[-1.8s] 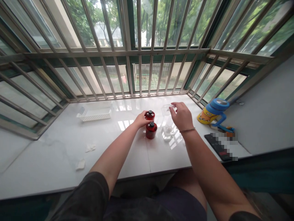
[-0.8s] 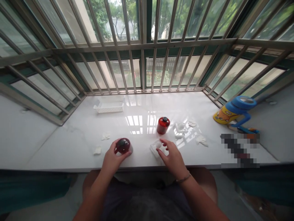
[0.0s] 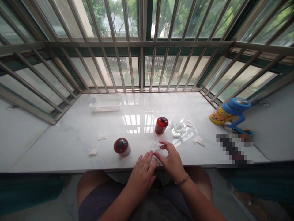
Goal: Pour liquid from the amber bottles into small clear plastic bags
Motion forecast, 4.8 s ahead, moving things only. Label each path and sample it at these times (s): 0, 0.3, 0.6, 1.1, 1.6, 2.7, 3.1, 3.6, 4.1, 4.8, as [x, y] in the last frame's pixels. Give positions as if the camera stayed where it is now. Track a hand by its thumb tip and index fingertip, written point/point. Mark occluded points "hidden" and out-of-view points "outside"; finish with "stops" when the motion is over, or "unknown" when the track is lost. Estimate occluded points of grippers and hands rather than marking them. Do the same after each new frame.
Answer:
clear square plastic bottle: [156, 153] [155, 153] [155, 152] [156, 153] [156, 153] [156, 152] [156, 152] [156, 152] [155, 152] [152, 158]
left hand: [151, 174]/[158, 160] [150, 172]/[158, 159] [150, 172]/[159, 159] [151, 172]/[159, 159] [151, 171]/[158, 159] [151, 171]/[158, 157] [150, 171]/[158, 157] [151, 170]/[159, 157] [151, 171]/[158, 157] [156, 175]/[148, 149]
right hand: [155, 151]/[159, 142] [156, 151]/[159, 144] [156, 152]/[160, 147] [162, 159]/[162, 143] [161, 158]/[162, 146] [161, 156]/[166, 141] [160, 156]/[163, 142] [161, 156]/[165, 143] [157, 152]/[162, 143] [156, 157]/[168, 156]

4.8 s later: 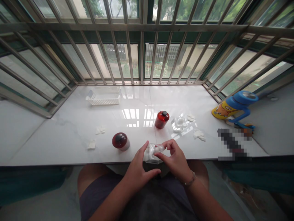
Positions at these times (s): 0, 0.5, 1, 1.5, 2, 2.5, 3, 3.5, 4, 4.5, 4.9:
clear square plastic bottle: [152, 153] [151, 156] [153, 162] [153, 173] [151, 162] stops
white pump head with tube: [158, 149] [158, 151] [161, 156] [159, 165] [157, 156] [157, 157] [158, 159] [158, 158] [158, 158] [168, 154] [169, 157]
left hand: [155, 169]/[148, 144] [154, 160]/[147, 147] [157, 172]/[150, 150] [153, 188]/[152, 155] [153, 176]/[147, 149] [154, 174]/[147, 150] [153, 173]/[146, 150] [153, 174]/[146, 151] [154, 174]/[147, 151] [153, 172]/[146, 150] [152, 171]/[145, 150]
right hand: [156, 152]/[168, 151] [155, 154]/[170, 159] [156, 159]/[174, 161] [157, 170]/[170, 163] [162, 159]/[161, 147] [156, 166]/[160, 147] [156, 166]/[165, 146] [157, 167]/[163, 146] [154, 166]/[164, 143] [166, 160]/[177, 143] [167, 163]/[176, 144]

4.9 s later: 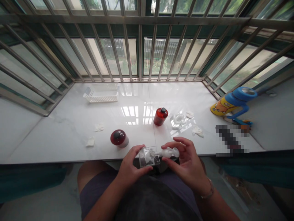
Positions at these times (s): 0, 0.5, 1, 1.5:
white pump head with tube: [167, 153] [198, 134] [202, 125] [196, 120]
left hand: [150, 167]/[144, 147] [147, 163]/[141, 146] [146, 162]/[141, 146] [147, 161]/[141, 145]
right hand: [164, 159]/[174, 140] [194, 136]/[206, 125] [198, 122]/[205, 119] [194, 117]/[197, 116]

